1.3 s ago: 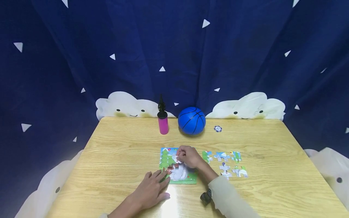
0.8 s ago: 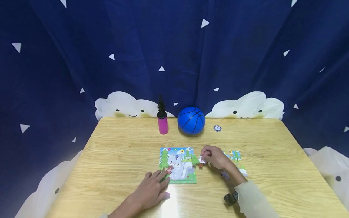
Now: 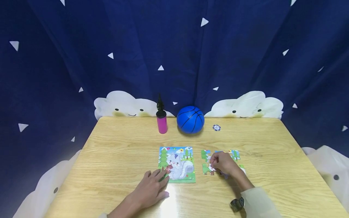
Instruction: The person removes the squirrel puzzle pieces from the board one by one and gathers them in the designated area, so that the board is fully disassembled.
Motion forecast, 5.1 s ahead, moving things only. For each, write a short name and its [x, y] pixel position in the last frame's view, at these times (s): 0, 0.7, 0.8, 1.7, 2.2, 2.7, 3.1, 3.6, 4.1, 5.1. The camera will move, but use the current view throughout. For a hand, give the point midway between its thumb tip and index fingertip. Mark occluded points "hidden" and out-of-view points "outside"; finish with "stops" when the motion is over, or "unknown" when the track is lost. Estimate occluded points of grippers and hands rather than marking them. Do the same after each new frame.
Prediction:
corner puzzle piece with white tail and grass: [190, 177] [190, 177] [190, 177] [189, 178] [190, 177] [190, 174] [207, 176] [229, 181] [244, 187] [246, 189]
left hand: [171, 184] [173, 184] [174, 184] [179, 189] stops
right hand: [213, 164] [205, 164] [201, 164] [187, 168] [188, 166] [192, 164] [208, 166] [229, 171] [242, 176] [241, 173]

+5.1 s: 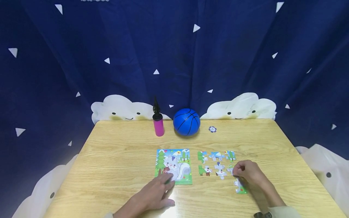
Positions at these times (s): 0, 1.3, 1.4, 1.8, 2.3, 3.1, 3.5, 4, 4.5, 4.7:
puzzle piece with white squirrel body: [176, 179] [173, 179] [174, 179] [173, 178] [173, 177] [197, 178] [212, 183] [223, 189] stops
right hand: [236, 173] [177, 172] [177, 172] [177, 172] [177, 170] [201, 171] [215, 176] [224, 182] [225, 180] [221, 177]

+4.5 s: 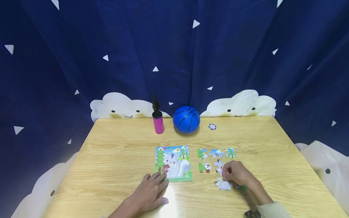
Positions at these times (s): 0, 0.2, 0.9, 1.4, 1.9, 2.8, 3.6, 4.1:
corner puzzle piece with tree trunk and grass: [160, 172] [160, 172] [160, 172] [160, 172] [162, 177] [161, 175] [188, 172] [204, 181]
right hand: [225, 177] [221, 174] [184, 166] [167, 168] [166, 170] [165, 166] [190, 163] [204, 173]

